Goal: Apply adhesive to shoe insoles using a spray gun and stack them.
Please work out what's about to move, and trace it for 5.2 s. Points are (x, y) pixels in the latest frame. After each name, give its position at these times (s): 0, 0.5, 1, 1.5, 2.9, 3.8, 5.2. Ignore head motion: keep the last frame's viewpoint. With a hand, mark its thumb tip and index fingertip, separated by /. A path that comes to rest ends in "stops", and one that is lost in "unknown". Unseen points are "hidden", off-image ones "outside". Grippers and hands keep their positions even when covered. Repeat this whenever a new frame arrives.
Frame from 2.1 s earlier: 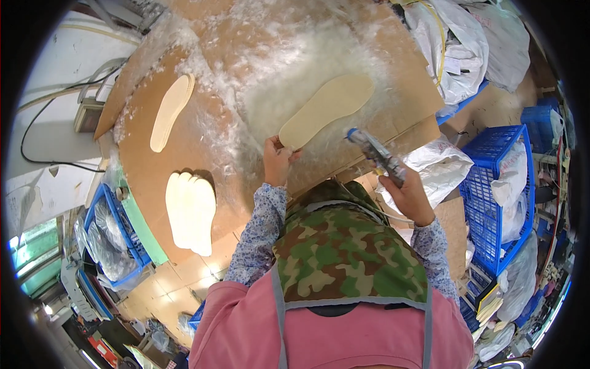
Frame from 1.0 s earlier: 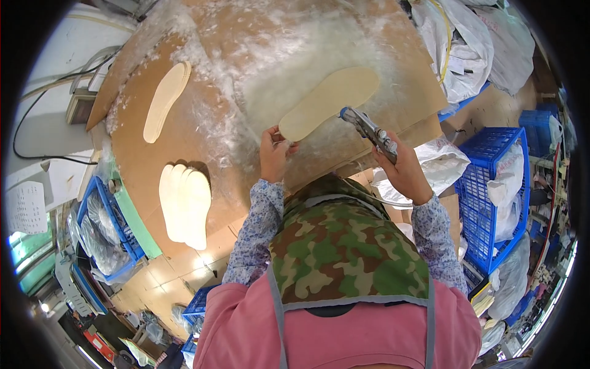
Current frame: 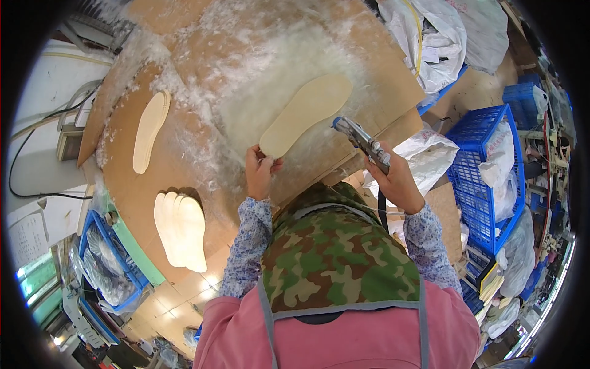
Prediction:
metal spray gun with blue nozzle: (363, 142) (354, 152) (387, 127) (359, 154) (393, 134) (308, 165) (341, 164)
cream shoe insole: (305, 113) (306, 113) (306, 113) (306, 113) (304, 113) (165, 226) (165, 226)
left hand: (268, 156)/(265, 146) (270, 156)/(266, 145) (269, 157)/(265, 146) (270, 157)/(266, 147) (268, 150)/(265, 139) (206, 275)/(194, 274) (135, 165)/(129, 162)
right hand: (370, 164)/(372, 151) (362, 172)/(361, 155) (389, 149)/(392, 137) (366, 175)/(367, 160) (394, 157)/(397, 144) (322, 187)/(317, 175) (344, 189)/(343, 176)

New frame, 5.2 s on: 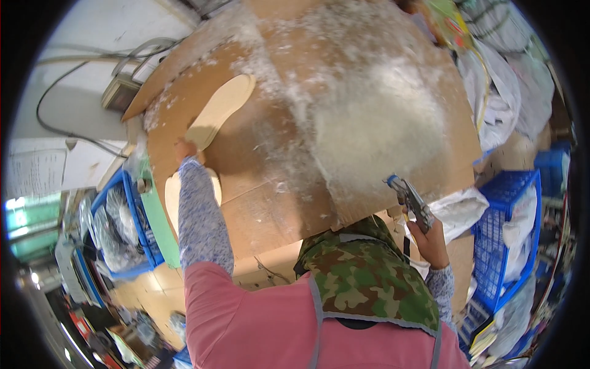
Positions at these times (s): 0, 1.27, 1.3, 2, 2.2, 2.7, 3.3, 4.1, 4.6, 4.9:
metal spray gun with blue nozzle: (412, 200) (414, 199) (414, 199) (433, 185) (429, 193) (432, 190) (457, 179) (447, 193) (442, 199) (419, 211)
cream shoe insole: (218, 110) (394, 150) (394, 149) (399, 150) (400, 150) (401, 150) (406, 150) (405, 152) (403, 153) (400, 152)
left hand: (188, 140)/(182, 136) (344, 177)/(340, 161) (344, 176)/(339, 161) (344, 172)/(338, 158) stops
right hand: (409, 222)/(410, 210) (420, 219)/(420, 205) (421, 218)/(420, 204) (435, 206)/(437, 193) (432, 210)/(434, 197) (434, 209)/(435, 197) (454, 199)/(457, 189) (443, 213)/(449, 201) (438, 219)/(441, 210) (422, 231)/(425, 217)

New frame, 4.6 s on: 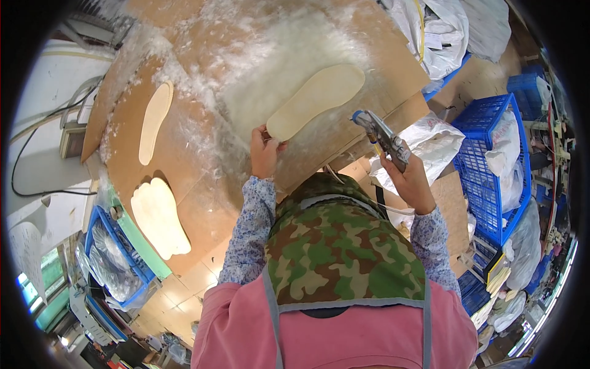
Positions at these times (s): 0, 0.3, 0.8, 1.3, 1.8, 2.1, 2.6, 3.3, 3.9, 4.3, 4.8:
metal spray gun with blue nozzle: (383, 137) (357, 157) (379, 138) (411, 109) (331, 108) (324, 116) (371, 140) (369, 140) (343, 151) (362, 128) (382, 110)
cream shoe insole: (315, 100) (315, 100) (316, 100) (271, 116) (181, 215) (178, 200) (178, 214) stops
cream shoe insole: (155, 122) (155, 122) (155, 122) (155, 122) (155, 122) (155, 122) (157, 119) (307, 101) stops
left hand: (275, 138)/(270, 126) (276, 137)/(271, 125) (276, 137)/(271, 125) (248, 155)/(238, 134) (195, 253)/(183, 253) (181, 208)/(169, 201) (143, 153)/(136, 153) (278, 143)/(268, 129) (278, 145)/(269, 134) (276, 146)/(266, 133) (273, 148)/(265, 134)
right hand: (386, 160)/(387, 149) (368, 178)/(366, 162) (384, 161)/(384, 147) (409, 138)/(408, 123) (345, 137)/(340, 120) (337, 144)/(334, 127) (372, 167)/(370, 152) (375, 164)/(372, 147) (356, 171)/(352, 154) (369, 150)/(369, 134) (385, 135)/(385, 118)

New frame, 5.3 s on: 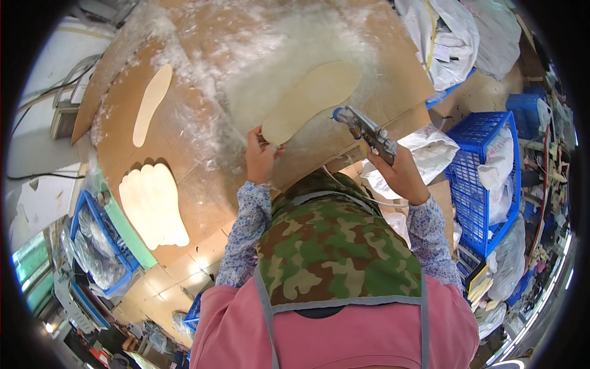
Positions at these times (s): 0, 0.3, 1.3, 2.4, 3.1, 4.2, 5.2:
metal spray gun with blue nozzle: (368, 132) (354, 137) (392, 123) (385, 130) (346, 113) (376, 138) (407, 134)
cream shoe insole: (312, 100) (312, 99) (311, 100) (312, 99) (167, 205) (180, 200) (180, 200)
cream shoe insole: (152, 103) (152, 103) (152, 103) (152, 103) (152, 103) (154, 105) (328, 86)
left hand: (272, 144)/(264, 128) (274, 142)/(266, 127) (271, 143)/(264, 128) (274, 138)/(268, 123) (182, 242)/(169, 235) (147, 141)/(138, 130) (281, 122)/(277, 109)
right hand: (373, 154)/(373, 141) (364, 159)/(363, 144) (390, 146)/(395, 133) (382, 154)/(386, 143) (354, 140)/(350, 127) (376, 159)/(379, 142) (399, 160)/(397, 145)

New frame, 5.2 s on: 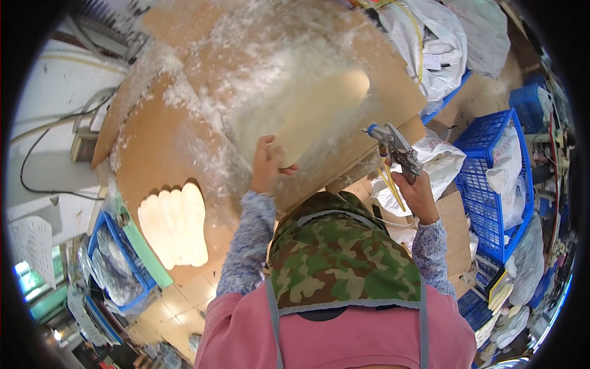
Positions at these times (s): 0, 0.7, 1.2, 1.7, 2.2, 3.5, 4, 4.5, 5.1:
metal spray gun with blue nozzle: (397, 149) (285, 164) (338, 132) (374, 126) (358, 141) (354, 151) (380, 133) (379, 146) (311, 165)
cream shoe insole: (322, 113) (320, 128) (320, 128) (319, 129) (319, 127) (320, 127) (318, 128) (319, 127) (207, 211)
left hand: (281, 150)/(277, 138) (283, 169)/(275, 155) (285, 169)/(275, 153) (284, 169)/(274, 153) (284, 169)/(274, 152) (283, 168)/(275, 152) (284, 167)/(275, 149) (287, 166)/(277, 147) (208, 259)/(191, 251)
right hand: (392, 175)/(390, 160) (355, 189)/(351, 172) (370, 164)/(370, 150) (388, 157)/(391, 144) (378, 172)/(380, 157) (380, 177)/(379, 162) (390, 155)/(393, 144) (399, 168)/(400, 157) (367, 164)/(363, 148)

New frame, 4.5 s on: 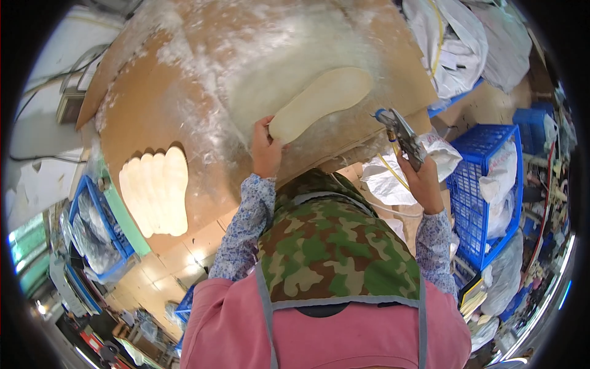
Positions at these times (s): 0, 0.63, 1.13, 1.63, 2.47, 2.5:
metal spray gun with blue nozzle: (402, 136) (314, 141) (336, 109) (419, 55) (253, 9) (253, 9)
cream shoe insole: (321, 101) (190, 178) (191, 189) stops
left hand: (281, 138)/(273, 117) (187, 230)/(170, 221) (194, 233)/(187, 233) (191, 246)/(184, 245) (157, 223)/(148, 220) (159, 223)/(150, 220)
right hand: (402, 159)/(404, 148) (369, 148)/(366, 131) (381, 129)/(381, 125) (424, 76)/(422, 75) (233, 203)/(234, 190) (221, 212)/(225, 197)

